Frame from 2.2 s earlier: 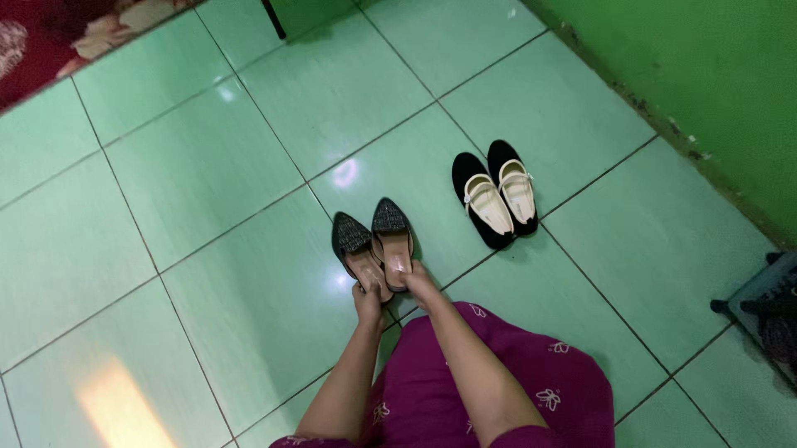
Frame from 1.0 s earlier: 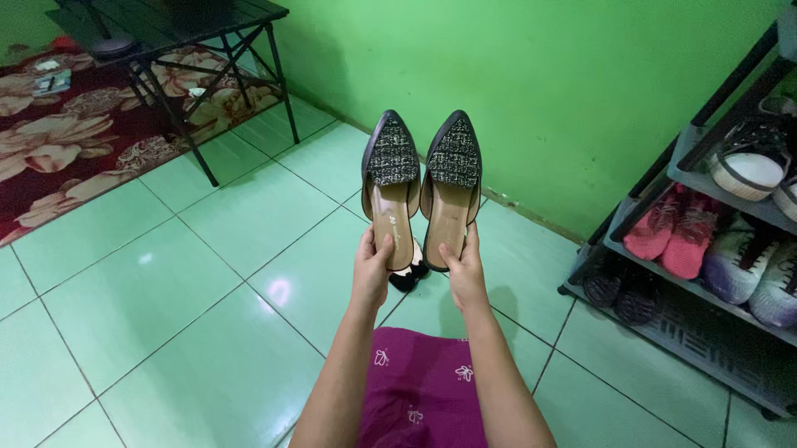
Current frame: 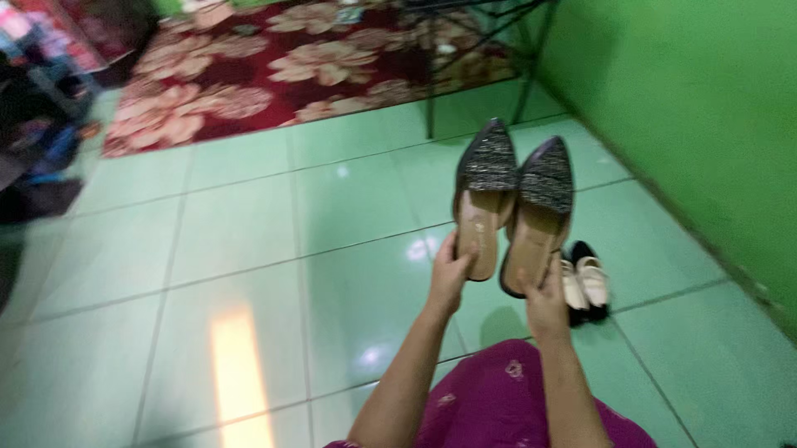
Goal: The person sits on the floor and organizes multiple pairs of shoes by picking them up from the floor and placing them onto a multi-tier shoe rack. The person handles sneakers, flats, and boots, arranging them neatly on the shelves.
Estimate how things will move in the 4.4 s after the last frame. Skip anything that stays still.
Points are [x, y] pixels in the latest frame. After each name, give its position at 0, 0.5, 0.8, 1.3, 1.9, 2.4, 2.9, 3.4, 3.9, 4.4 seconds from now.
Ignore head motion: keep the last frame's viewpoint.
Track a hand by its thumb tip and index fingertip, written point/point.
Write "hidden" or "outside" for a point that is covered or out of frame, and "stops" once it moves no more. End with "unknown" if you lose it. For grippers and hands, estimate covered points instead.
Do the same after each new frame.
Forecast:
black tweed pointed mule: [483, 195] [470, 197] [468, 199] [490, 202] [599, 246] [658, 268] [633, 274] [651, 281] [658, 318] [624, 343]
black tweed pointed mule: [539, 214] [522, 212] [521, 214] [545, 222] [675, 273] [736, 311] [708, 310] [740, 297] [658, 257] [600, 276]
left hand: [476, 244]/[470, 225] [464, 243]/[459, 225] [464, 245]/[458, 227] [483, 254]/[475, 230] [586, 301]/[575, 254] [637, 316]/[652, 292] [590, 264]/[638, 271] [607, 284]/[658, 294] [576, 265]/[637, 286] [567, 278]/[605, 278]
right hand: [521, 269]/[547, 243] [505, 267]/[527, 234] [503, 268]/[526, 233] [525, 280]/[554, 251] [631, 327]/[677, 308] [683, 366]/[737, 351] [666, 362]/[716, 346] [674, 303]/[704, 303] [701, 300]/[683, 283] [645, 309]/[695, 273]

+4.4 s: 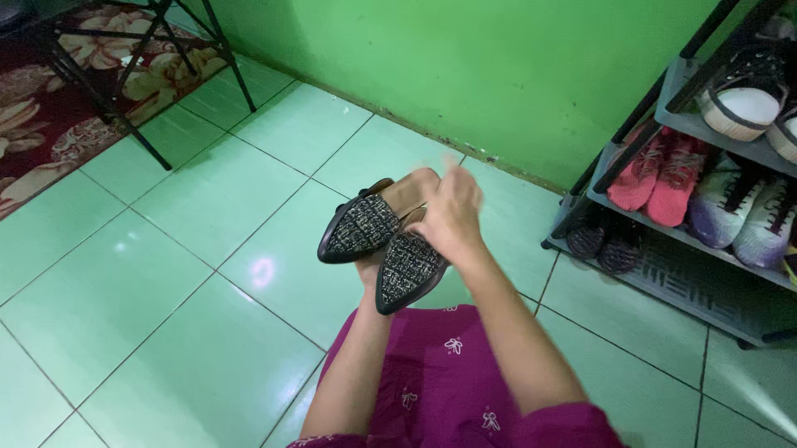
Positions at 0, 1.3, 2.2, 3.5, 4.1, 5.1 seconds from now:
black tweed pointed mule: [417, 259] [451, 226] [439, 235] [467, 133] [521, 177] outside
black tweed pointed mule: [376, 217] [396, 219] [396, 227] [394, 127] [450, 157] [757, 343]
left hand: [353, 235]/[381, 215] [362, 236]/[392, 217] [386, 240]/[387, 225] [395, 169]/[368, 135] [444, 195]/[424, 159] [729, 378]/[708, 318]
right hand: [411, 226]/[422, 179] [473, 200]/[472, 201] [445, 236]/[454, 220] [469, 166]/[502, 135] [520, 213]/[558, 189] outside

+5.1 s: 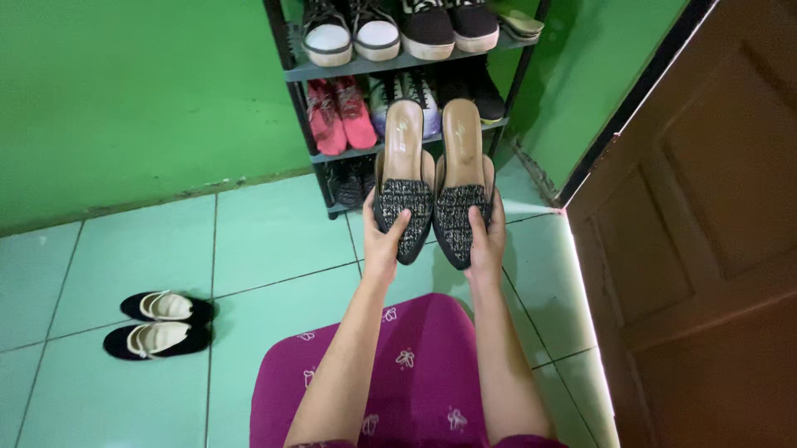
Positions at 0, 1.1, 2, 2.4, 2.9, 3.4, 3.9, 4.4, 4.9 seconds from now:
black tweed pointed mule: [462, 185] [421, 166] [417, 156] [410, 155] [407, 153] [416, 155] stops
black tweed pointed mule: [403, 183] [394, 166] [390, 170] [383, 169] [382, 165] [394, 164] stops
black flat with cream strap: [156, 340] [156, 340] [156, 340] [156, 340] [156, 340] [156, 340] [156, 340] [156, 340] [143, 327]
left hand: [409, 214]/[381, 188] [393, 183]/[381, 179] [398, 202]/[382, 197] [388, 195]/[373, 192] [387, 191]/[373, 186] [383, 218]/[368, 219] [312, 265]/[289, 258] [186, 370]/[151, 382] [220, 435]/outside
right hand: [473, 206]/[490, 182] [435, 178]/[434, 179] [425, 184]/[433, 182] [416, 183]/[425, 177] [411, 176]/[418, 168] [396, 219]/[398, 222] [341, 263]/[346, 257] [251, 297]/[255, 285] [162, 320]/[171, 309]

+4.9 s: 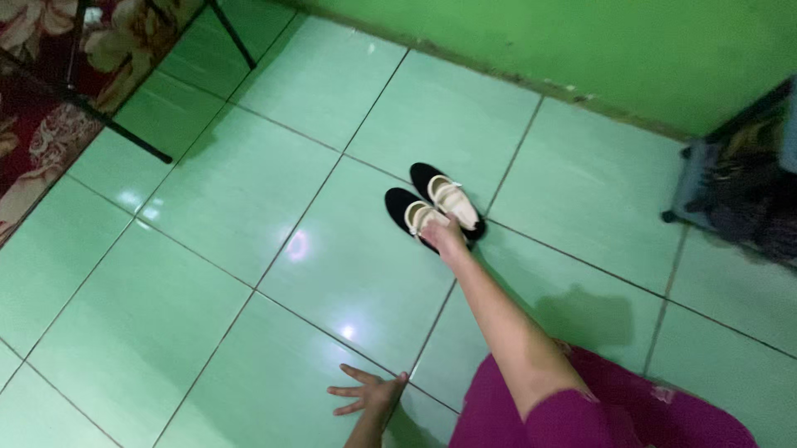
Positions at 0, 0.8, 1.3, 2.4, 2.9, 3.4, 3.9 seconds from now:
black flat with cream strap: [418, 220] [430, 256] [432, 267] [456, 270] outside hidden outside
black flat with cream strap: [448, 200] [402, 283] [400, 283] [412, 277] [634, 180] outside outside
left hand: [406, 372]/[338, 370] [397, 375]/[329, 367] [399, 377]/[336, 368] [434, 322]/[403, 301] [652, 311]/[587, 234] outside outside
right hand: [430, 219]/[438, 209] [417, 273]/[413, 271] [445, 303]/[472, 289] [461, 317]/[471, 281] [710, 341]/[778, 243] outside outside

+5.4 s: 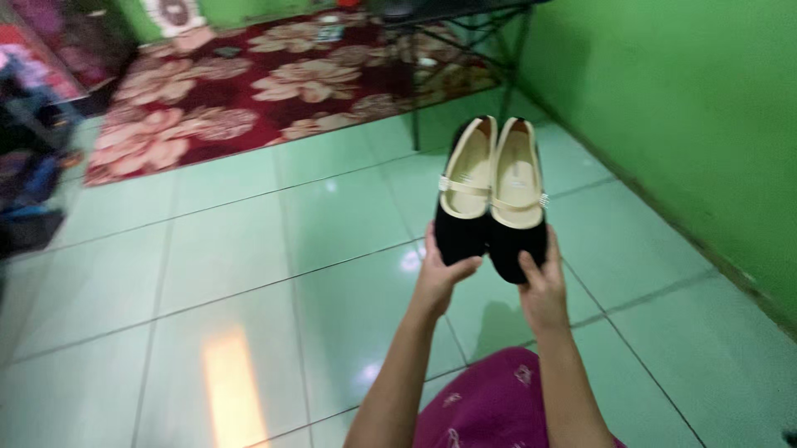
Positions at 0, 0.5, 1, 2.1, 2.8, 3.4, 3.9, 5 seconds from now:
black flat with cream strap: [518, 199] [492, 199] [488, 203] [672, 256] outside outside outside outside
black flat with cream strap: [466, 190] [440, 193] [437, 197] [614, 228] outside outside outside outside
left hand: [479, 262]/[439, 216] [459, 261]/[421, 216] [455, 263]/[418, 219] [600, 306]/[573, 244] outside outside outside outside
right hand: [523, 253]/[540, 223] [500, 249]/[514, 221] [495, 252]/[509, 223] [665, 316]/[701, 295] outside outside outside outside

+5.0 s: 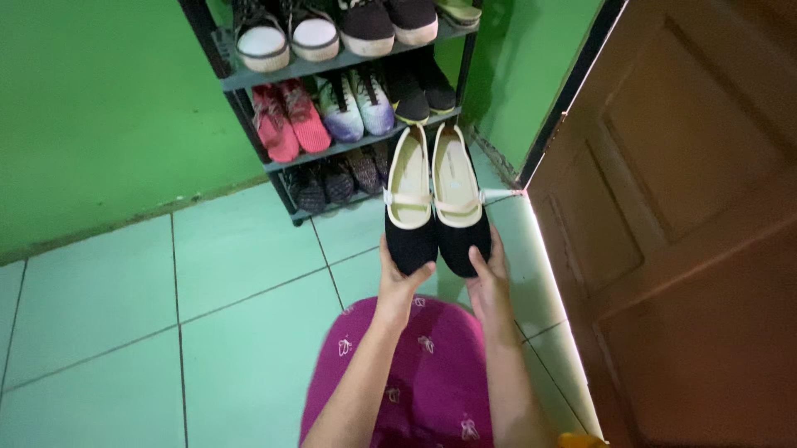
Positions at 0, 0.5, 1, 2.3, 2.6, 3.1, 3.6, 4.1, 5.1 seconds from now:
black flat with cream strap: [458, 199] [472, 198] [467, 204] [425, 150] [428, 144] [430, 144] [434, 149] stops
black flat with cream strap: [410, 199] [431, 192] [430, 195] [403, 149] [406, 142] [407, 146] [413, 152] stops
left hand: [432, 265]/[391, 228] [445, 262]/[409, 228] [445, 261]/[412, 234] [417, 192]/[391, 184] [418, 186]/[397, 177] [415, 184]/[397, 174] [367, 213]/[357, 211] [372, 249]/[339, 235] [393, 283]/[362, 246]
right hand: [471, 248]/[485, 222] [481, 246]/[496, 226] [478, 247]/[489, 232] [434, 186]/[448, 179] [436, 180]/[447, 175] [435, 173]/[447, 168] [372, 207]/[374, 199] [378, 233]/[393, 214] [400, 271]/[425, 236]

